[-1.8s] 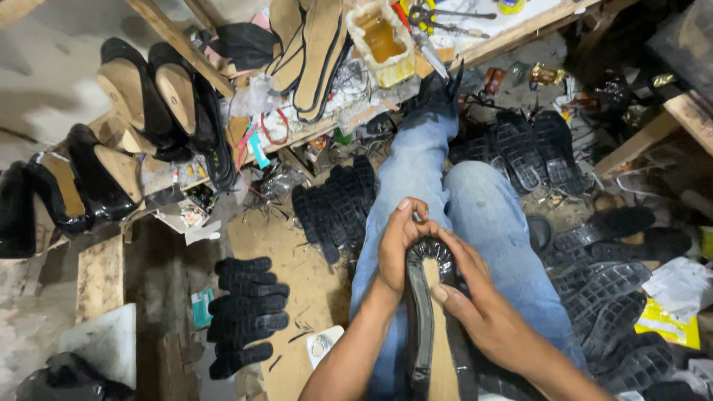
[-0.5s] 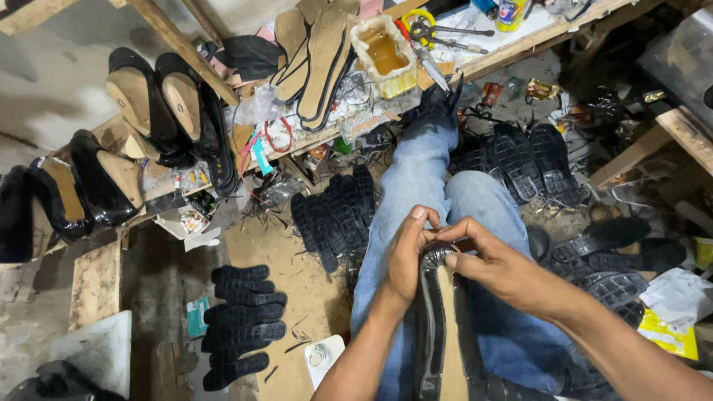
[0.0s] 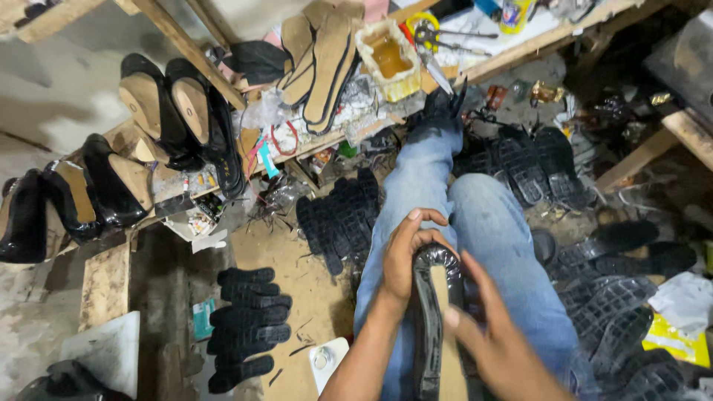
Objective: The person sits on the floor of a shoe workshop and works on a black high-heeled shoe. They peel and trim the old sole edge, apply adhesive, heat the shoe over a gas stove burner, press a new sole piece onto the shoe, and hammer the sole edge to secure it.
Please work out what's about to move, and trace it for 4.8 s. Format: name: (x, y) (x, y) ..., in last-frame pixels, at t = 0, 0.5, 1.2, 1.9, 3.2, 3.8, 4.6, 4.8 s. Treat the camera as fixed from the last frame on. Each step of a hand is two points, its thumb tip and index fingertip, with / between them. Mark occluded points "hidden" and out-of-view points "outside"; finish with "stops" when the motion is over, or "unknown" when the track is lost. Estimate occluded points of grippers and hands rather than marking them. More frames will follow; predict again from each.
black glossy shoe on a last: (442, 323) (446, 238) (487, 228) (478, 226) (493, 227) (491, 219) (486, 228) (487, 225)
hammer with black-wrapped wooden handle: hidden (460, 378) (448, 362) (475, 283) (461, 228) (475, 247) (634, 215) (504, 260)
left hand: (412, 214)/(444, 222) (339, 196)/(372, 179) (434, 248)/(423, 212) (442, 252)/(417, 205) (454, 262)/(427, 213) (449, 255)/(423, 205) (438, 251)/(415, 219) (438, 249)/(413, 211)
right hand: (451, 313)/(461, 260) (480, 300)/(458, 229) (469, 374)/(467, 344) (480, 292)/(470, 271) (471, 260)/(489, 251) (492, 275)/(518, 284) (587, 282)/(557, 245) (500, 276)/(503, 260)

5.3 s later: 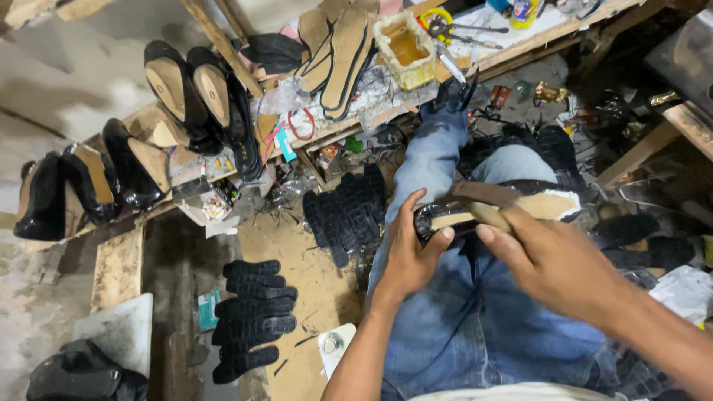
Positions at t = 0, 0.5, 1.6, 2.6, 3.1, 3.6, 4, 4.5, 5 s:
black glossy shoe on a last: (507, 209) (514, 212) (504, 196) (496, 184) (497, 190) (493, 191) (473, 181) (464, 180) (490, 212)
hammer with black-wrapped wooden handle: (489, 213) (567, 225) (446, 309) stops
left hand: (450, 231)/(422, 191) (459, 235)/(463, 177) (485, 232)/(469, 164) (489, 216)/(465, 184) (487, 224)/(463, 175) (486, 226)/(458, 169) (483, 192)/(469, 145) (425, 154)/(466, 150) (505, 252)/(517, 167)
right hand: (500, 246)/(501, 233) (567, 249)/(552, 257) (577, 163)/(571, 149) (480, 112)/(479, 127) (487, 112)/(482, 124) (481, 112)/(476, 124) (548, 123)/(511, 127) (487, 234)/(489, 198) (558, 196)/(538, 191)

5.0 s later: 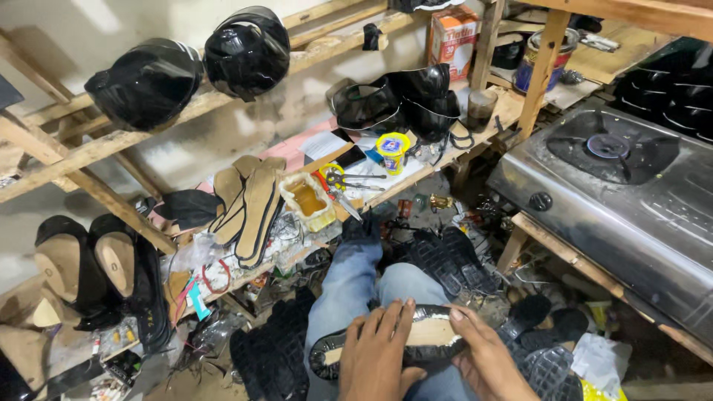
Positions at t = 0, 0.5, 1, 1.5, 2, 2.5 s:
black glossy shoe on a last: (403, 338) (388, 331) (381, 346) (367, 329) (374, 334) (373, 339)
left hand: (423, 378)/(410, 296) (359, 372)/(325, 322) (352, 369)/(332, 338) (333, 344)/(324, 315) (344, 350)/(331, 306) (363, 358)/(345, 323)
right hand: (453, 310)/(439, 306) (445, 303)/(438, 290) (400, 318)/(393, 293) (384, 307)/(381, 282) (382, 319)/(380, 306) (396, 334)/(383, 300)

